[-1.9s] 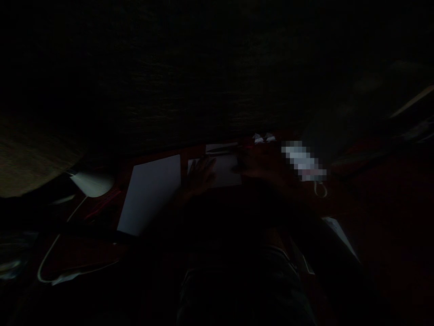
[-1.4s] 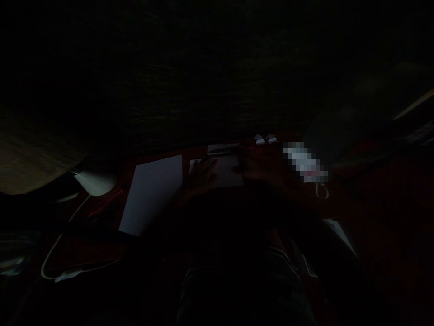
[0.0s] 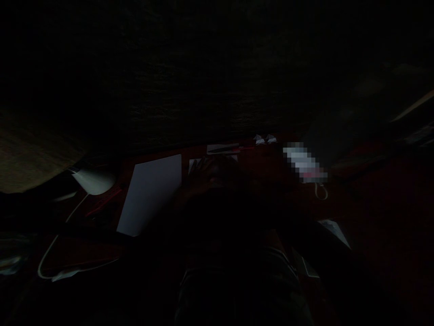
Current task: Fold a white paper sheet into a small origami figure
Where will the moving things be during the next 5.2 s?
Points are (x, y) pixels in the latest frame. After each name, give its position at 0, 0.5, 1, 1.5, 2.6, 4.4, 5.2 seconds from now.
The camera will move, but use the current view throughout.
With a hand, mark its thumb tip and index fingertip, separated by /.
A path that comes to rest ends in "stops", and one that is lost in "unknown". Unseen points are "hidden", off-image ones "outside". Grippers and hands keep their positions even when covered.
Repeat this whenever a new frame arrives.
small white paper sheet: (214, 171) (214, 171) (215, 171) (216, 169) (222, 166) (224, 168) (222, 174)
left hand: (215, 178)/(217, 162) (213, 178)/(217, 163) (216, 178)/(216, 162) (217, 177)/(213, 161) (198, 156)/(200, 156) (199, 162)/(193, 154) (221, 179)/(216, 162)
right hand: (209, 177)/(211, 160) (212, 174)/(211, 159) (215, 175)/(215, 159) (217, 176)/(218, 160) (238, 145)/(238, 146) unknown

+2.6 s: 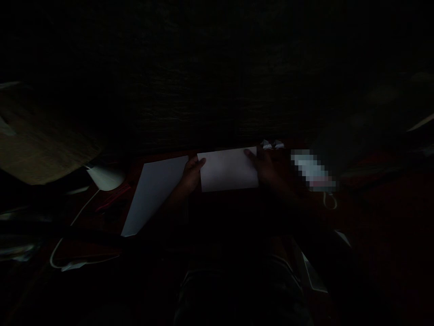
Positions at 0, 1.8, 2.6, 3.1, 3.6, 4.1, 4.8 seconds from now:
small white paper sheet: (229, 169) (230, 171) (227, 177) (225, 178) stops
left hand: (205, 158)/(206, 158) (205, 164)/(200, 156) (226, 182)/(222, 164) (224, 183)/(219, 166) (221, 180)/(220, 166) (221, 181)/(222, 168) (222, 175)/(213, 167)

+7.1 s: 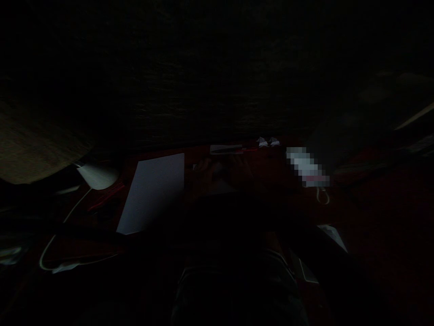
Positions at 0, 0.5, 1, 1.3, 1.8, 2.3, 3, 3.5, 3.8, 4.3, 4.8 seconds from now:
small white paper sheet: (220, 177) (220, 178) (219, 178) (220, 178) (221, 178) (219, 179) (211, 176) stops
dark-bladed cutting tool with red handle: (238, 149) (238, 149) (238, 149) (238, 149) (238, 149) (238, 149) (244, 152) (255, 152) (251, 159) (252, 157) (254, 164)
left hand: (217, 176)/(218, 164) (215, 172)/(212, 165) (206, 168)/(201, 168) (208, 170)/(201, 170) (209, 172)/(201, 169) (222, 182)/(219, 161) (223, 188)/(221, 165) (221, 184)/(220, 165) stops
right hand: (220, 173)/(219, 162) (230, 164)/(232, 161) (238, 162)/(240, 160) (238, 162)/(240, 160) (239, 161)/(240, 159) (250, 157)/(244, 147) (248, 149)/(253, 150) (262, 152)/(267, 156) (261, 155)/(265, 157) (263, 151)/(268, 155) (251, 166)/(252, 160)

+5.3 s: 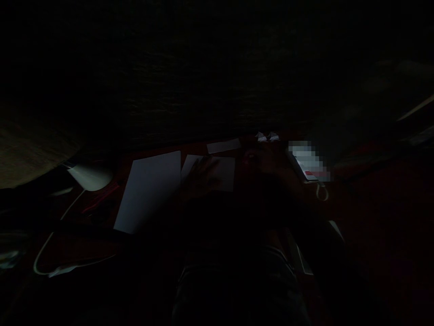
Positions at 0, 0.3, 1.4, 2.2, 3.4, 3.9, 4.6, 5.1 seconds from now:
small white paper sheet: (209, 173) (208, 173) (209, 173) (208, 173) (214, 178) (214, 178) (216, 167) (210, 163)
dark-bladed cutting tool with red handle: (248, 159) (248, 159) (246, 157) (245, 158) (248, 149) (249, 146) (252, 146) (254, 155)
left hand: (220, 181)/(220, 162) (221, 181)/(220, 162) (222, 182)/(220, 162) (221, 182)/(220, 162) (226, 192)/(224, 167) (219, 177)/(218, 158) (217, 175)/(216, 156) (208, 162)/(209, 156)
right hand: (246, 160)/(243, 159) (243, 161)/(237, 159) (245, 160)/(236, 160) (241, 159)/(233, 159) (250, 153)/(243, 152) (253, 152)/(247, 150) (255, 151)/(248, 149) (254, 158)/(248, 157)

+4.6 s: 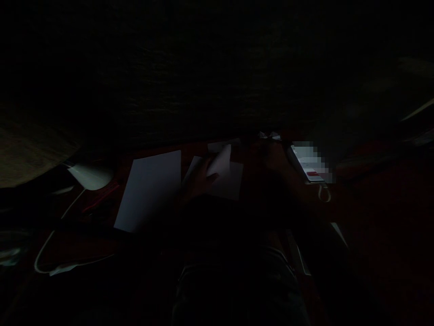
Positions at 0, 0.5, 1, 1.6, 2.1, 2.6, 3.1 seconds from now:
small white paper sheet: (217, 167) (211, 163) (215, 174) stops
dark-bladed cutting tool with red handle: (254, 146) (255, 155) (246, 160) stops
left hand: (217, 175)/(217, 156) (208, 162)/(209, 156) (215, 169)/(220, 165) (219, 183)/(211, 162) stops
right hand: (256, 151)/(250, 149) (255, 158)/(249, 157) (243, 162)/(235, 162) (246, 162)/(236, 161) (245, 164)/(232, 161) (238, 165)/(226, 159) (243, 161)/(232, 158)

